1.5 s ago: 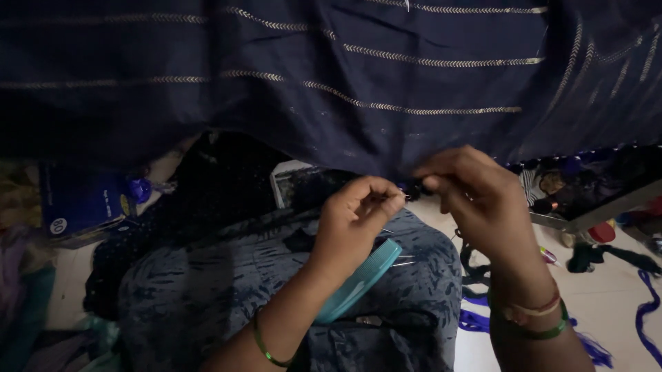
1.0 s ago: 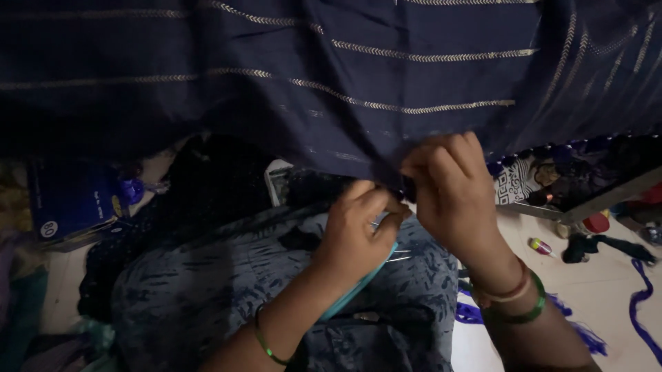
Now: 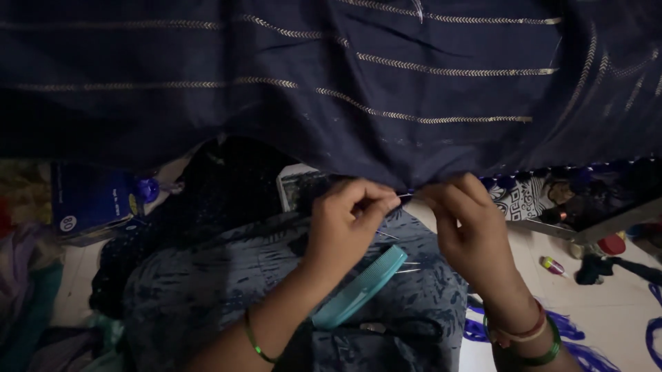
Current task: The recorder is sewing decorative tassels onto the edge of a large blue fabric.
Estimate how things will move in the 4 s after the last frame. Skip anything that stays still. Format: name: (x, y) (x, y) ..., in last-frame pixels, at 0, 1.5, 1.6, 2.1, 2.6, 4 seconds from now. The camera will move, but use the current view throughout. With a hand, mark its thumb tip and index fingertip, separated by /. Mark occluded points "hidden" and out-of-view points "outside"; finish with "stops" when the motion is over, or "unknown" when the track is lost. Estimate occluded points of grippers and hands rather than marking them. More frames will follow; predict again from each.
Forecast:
left hand: (394, 199)/(389, 196) (407, 201)/(400, 200) (411, 203)/(407, 199) (423, 204)/(420, 198) (422, 199)/(417, 197) (397, 205)/(394, 205)
right hand: (431, 204)/(423, 193) (421, 198)/(414, 187) (424, 201)/(419, 188) (453, 191)/(454, 184) (451, 203)/(453, 199) (439, 354)/(425, 337)

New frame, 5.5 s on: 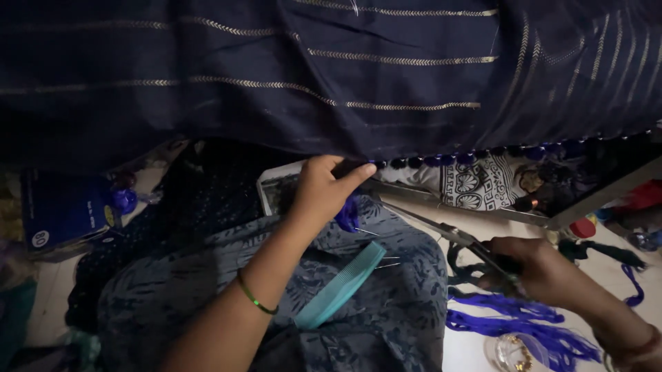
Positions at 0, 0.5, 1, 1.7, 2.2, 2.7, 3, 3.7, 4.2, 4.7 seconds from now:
black-handled metal scissors: (464, 239) (499, 226) (468, 204) (480, 199) (469, 201) (438, 190) (432, 192) (445, 252) (392, 325) (392, 325)
long blue silk thread bundle: (349, 212) (351, 211) (352, 211) (343, 217) (348, 218) (347, 218) (346, 218) (344, 217) (340, 214) (330, 201)
left hand: (371, 170)/(362, 164) (376, 166)/(370, 177) (361, 174)/(370, 175) (369, 168)/(356, 162) (366, 174)/(372, 175) (365, 184)/(373, 185) (363, 185)/(371, 187) (343, 193)/(350, 193) (315, 202)/(324, 203) (230, 195)/(234, 192)
right hand: (481, 285)/(483, 268) (516, 277)/(529, 251) (484, 251)/(496, 218) (500, 255)/(512, 221) (483, 250)/(491, 208) (454, 242)/(470, 202) (449, 244)/(463, 205) (467, 289)/(468, 265) (382, 241)/(381, 236) (431, 201)/(427, 197)

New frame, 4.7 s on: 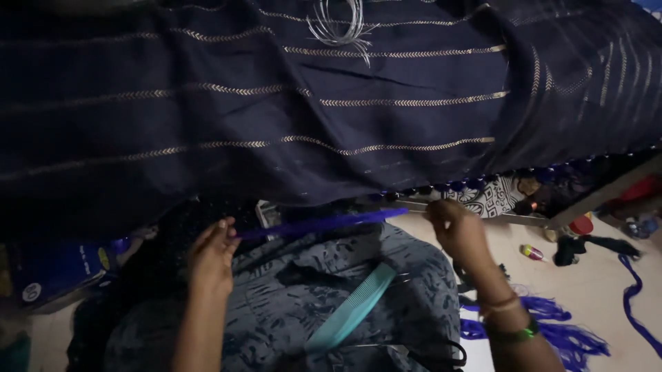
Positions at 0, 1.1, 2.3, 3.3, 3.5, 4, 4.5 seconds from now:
long blue silk thread bundle: (326, 223) (402, 228) hidden (382, 253) (374, 247) (361, 252) (354, 252)
left hand: (222, 224)/(227, 221) (295, 257)/(302, 246) (344, 242)/(337, 208) (355, 189)/(365, 193) (358, 211)/(360, 206) (360, 228)/(363, 231) (364, 218)/(371, 238)
right hand: (428, 216)/(424, 212) (564, 196)/(577, 179) unknown

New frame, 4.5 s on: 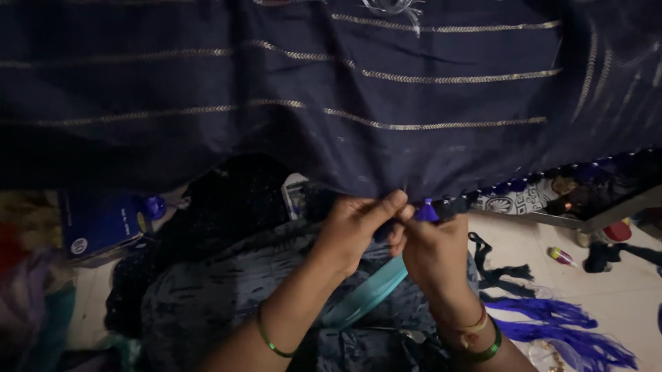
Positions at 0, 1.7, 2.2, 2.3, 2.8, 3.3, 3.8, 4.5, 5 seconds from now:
long blue silk thread bundle: (386, 230) (503, 124) (535, 118) (535, 120) (441, 252) (385, 215) (385, 215) (404, 230) (386, 238)
left hand: (401, 195)/(406, 217) (399, 185)/(418, 182) (397, 182)/(410, 183) (400, 187)/(410, 191) (402, 202)/(406, 197) (383, 214)/(397, 217) (389, 196)/(386, 199) (397, 189)/(397, 190) (388, 205)/(397, 197)
right hand: (403, 208)/(399, 208) (582, 44)/(609, 56) unknown

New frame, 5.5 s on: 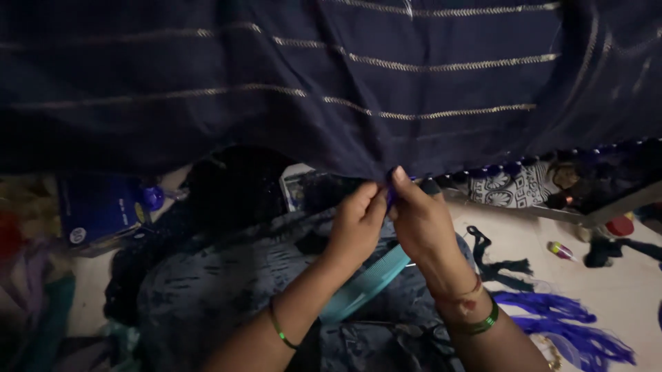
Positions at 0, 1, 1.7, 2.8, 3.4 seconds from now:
teal plastic comb: (367, 283) (367, 283) (367, 283) (475, 224) (477, 209)
long blue silk thread bundle: (391, 196) (401, 202) (394, 206) (368, 229) (376, 223)
left hand: (387, 191)/(393, 197) (414, 174)/(409, 193) (410, 177)/(404, 178) (400, 185)/(403, 188) (396, 178)/(400, 183)
right hand: (416, 177)/(399, 186) (411, 196)/(397, 199) (407, 195)/(397, 200) (459, 228)/(435, 206) (456, 218)/(447, 198)

